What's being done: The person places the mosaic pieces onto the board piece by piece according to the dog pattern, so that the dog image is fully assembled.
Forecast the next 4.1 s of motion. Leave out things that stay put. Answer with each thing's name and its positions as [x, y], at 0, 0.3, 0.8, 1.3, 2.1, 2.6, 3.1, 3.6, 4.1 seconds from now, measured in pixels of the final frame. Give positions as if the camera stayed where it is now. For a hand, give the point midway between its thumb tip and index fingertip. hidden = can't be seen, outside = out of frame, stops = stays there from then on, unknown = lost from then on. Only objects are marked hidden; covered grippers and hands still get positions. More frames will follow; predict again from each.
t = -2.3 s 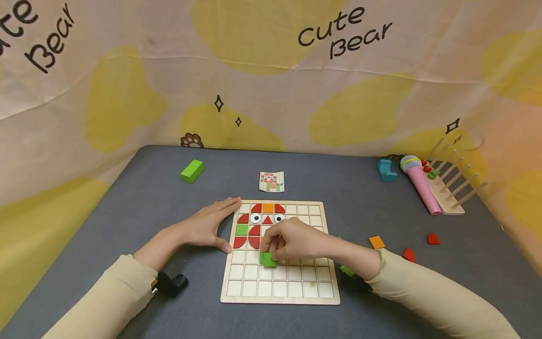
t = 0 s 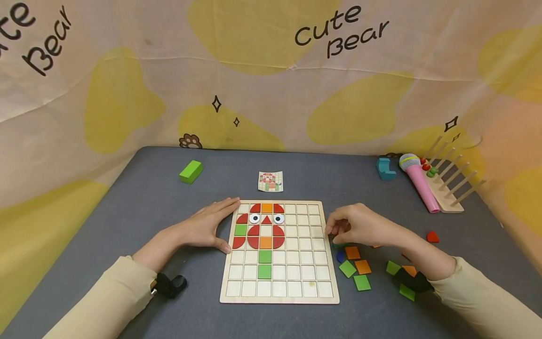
light green square tile: [347, 268] [347, 268] [347, 269] [349, 268] [319, 256] [283, 265] [265, 282] [264, 289] [264, 290]
right hand: [328, 241] [342, 261] [344, 273] [345, 269] [312, 257] [278, 263] [263, 278] [263, 286] [263, 285]

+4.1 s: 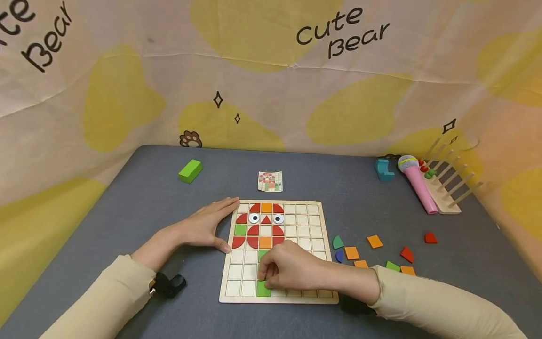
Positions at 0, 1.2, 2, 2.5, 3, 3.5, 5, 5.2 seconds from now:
orange square tile: [351, 252] [351, 252] [353, 253] [357, 250] [344, 247] [315, 249] [279, 256] [279, 256]
right hand: [263, 284] [319, 239] [352, 256] [354, 251] [339, 248] [308, 251] [275, 255] [275, 255]

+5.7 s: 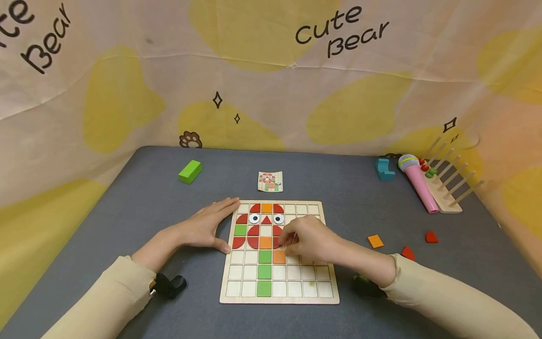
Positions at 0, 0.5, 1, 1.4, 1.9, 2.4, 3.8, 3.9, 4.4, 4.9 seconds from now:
orange square tile: [362, 267] [362, 267] [362, 267] [362, 267] [360, 266] [357, 261] [281, 268] stops
right hand: [282, 249] [315, 239] [352, 259] [359, 267] [360, 269] [354, 261] [278, 266] [277, 267] stops

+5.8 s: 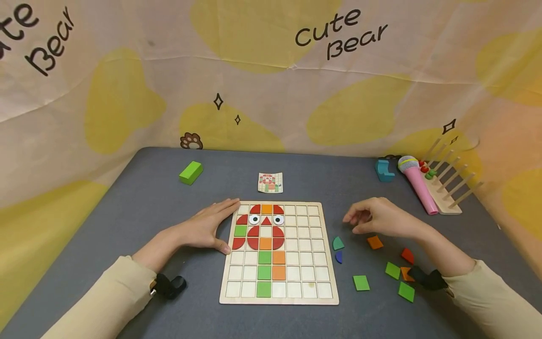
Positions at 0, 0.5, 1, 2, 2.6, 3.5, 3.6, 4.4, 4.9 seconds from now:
orange square tile: [375, 242] [375, 242] [375, 242] [327, 237] [296, 256] stops
right hand: [347, 229] [370, 240] [373, 244] [323, 237] [295, 253] [290, 256] [290, 257] [318, 237] [368, 246]

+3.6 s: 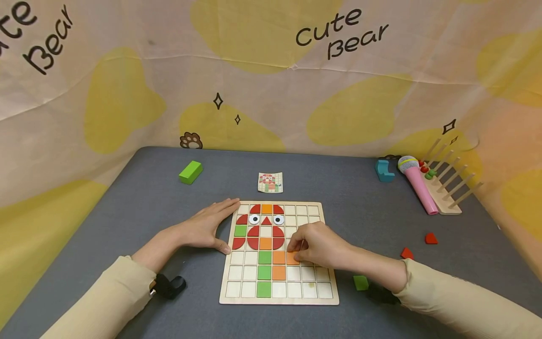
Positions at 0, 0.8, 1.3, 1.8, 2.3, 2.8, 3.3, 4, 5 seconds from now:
orange square tile: [409, 274] [409, 274] [409, 274] [409, 274] [408, 274] [402, 268] [361, 251] [311, 264] [294, 273]
right hand: [290, 257] [318, 237] [368, 246] [407, 269] [407, 274] [402, 266] [356, 251] [308, 263] [292, 272]

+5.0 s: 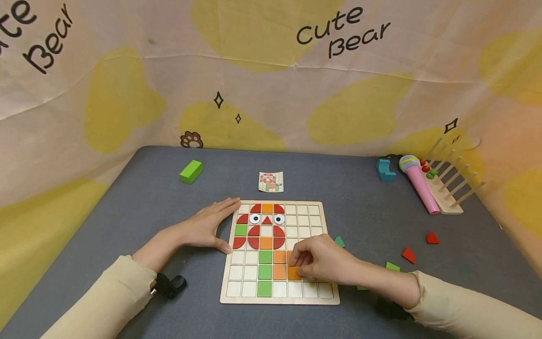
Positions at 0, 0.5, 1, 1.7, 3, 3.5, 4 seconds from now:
teal quarter-circle tile: [340, 242] [340, 242] [340, 242] [340, 242] [333, 238] [319, 244] [307, 256]
right hand: [293, 271] [291, 271] [309, 244] [336, 241] [330, 240] [314, 244] [302, 256]

